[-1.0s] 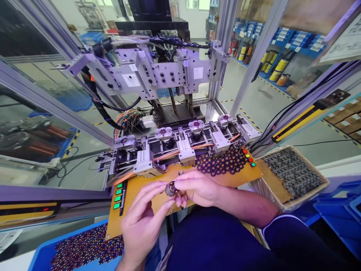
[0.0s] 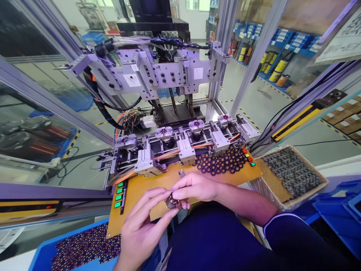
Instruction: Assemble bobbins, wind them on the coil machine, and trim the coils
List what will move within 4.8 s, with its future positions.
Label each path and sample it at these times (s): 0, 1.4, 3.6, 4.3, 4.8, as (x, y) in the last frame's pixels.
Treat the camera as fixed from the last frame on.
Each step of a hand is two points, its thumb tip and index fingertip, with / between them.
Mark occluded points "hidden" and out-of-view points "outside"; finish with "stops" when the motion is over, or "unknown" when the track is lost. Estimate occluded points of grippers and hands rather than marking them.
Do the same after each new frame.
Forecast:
copper-wound ring coil: (172, 201) (146, 190) stops
left hand: (172, 208)/(172, 195) (165, 138)/(166, 132) unknown

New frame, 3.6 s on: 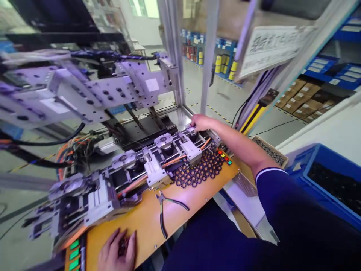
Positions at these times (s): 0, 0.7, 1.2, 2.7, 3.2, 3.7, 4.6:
black ring bobbin: hidden hidden hidden (47, 184) (47, 187) (53, 189) (61, 187)

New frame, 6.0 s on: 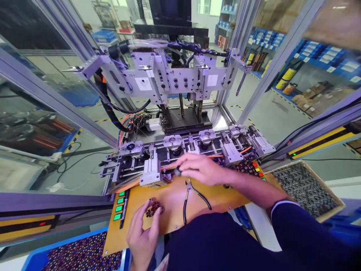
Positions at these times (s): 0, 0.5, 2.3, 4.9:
black ring bobbin: (178, 171) (172, 137) stops
black ring bobbin: hidden hidden (206, 192) (206, 133)
left hand: (159, 211)/(152, 201) (147, 209)/(138, 202) (196, 208)/(196, 198) (171, 216)/(173, 220)
right hand: (179, 173)/(178, 176) (172, 139)/(172, 142) (210, 195)/(207, 196) (208, 181)/(208, 185)

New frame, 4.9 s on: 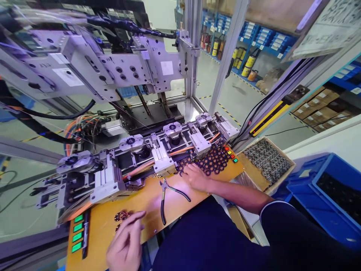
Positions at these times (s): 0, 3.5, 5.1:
copper-wound ring coil: hidden (122, 227) (107, 250)
black ring bobbin: (182, 172) (203, 116) (203, 116)
left hand: (139, 226)/(144, 228) (129, 226)/(116, 220) (117, 251)/(79, 258)
right hand: (182, 175)/(183, 180) (238, 159)/(236, 159) (232, 154)/(234, 154)

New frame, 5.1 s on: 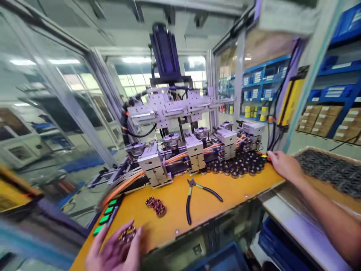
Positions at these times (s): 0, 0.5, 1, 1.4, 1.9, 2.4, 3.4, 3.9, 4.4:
left hand: (138, 233)/(107, 225) outside unknown
right hand: (268, 154)/(273, 159) (280, 169)/(281, 162) unknown

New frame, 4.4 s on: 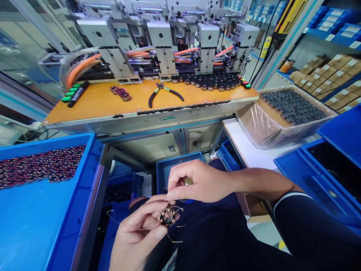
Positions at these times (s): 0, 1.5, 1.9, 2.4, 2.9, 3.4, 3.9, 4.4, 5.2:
copper-wound ring coil: (168, 216) (168, 224) (162, 224) (163, 233) (163, 223) (163, 210) (165, 219) (170, 224) (168, 213)
left hand: (166, 223)/(163, 206) (167, 234)/(169, 214) (157, 238)/(167, 213) (152, 250)/(170, 219) (165, 229)/(163, 207) (163, 216)/(163, 203) (142, 269)/(144, 248) (165, 224)/(178, 214) (172, 220)/(173, 208)
right hand: (164, 202)/(172, 199) (174, 216)/(178, 220) (186, 216)/(183, 210) (173, 234)/(170, 225) (169, 224)/(171, 218) (172, 213)/(172, 211) (173, 214)/(174, 216) (177, 229)/(177, 227) (178, 220)/(178, 220)

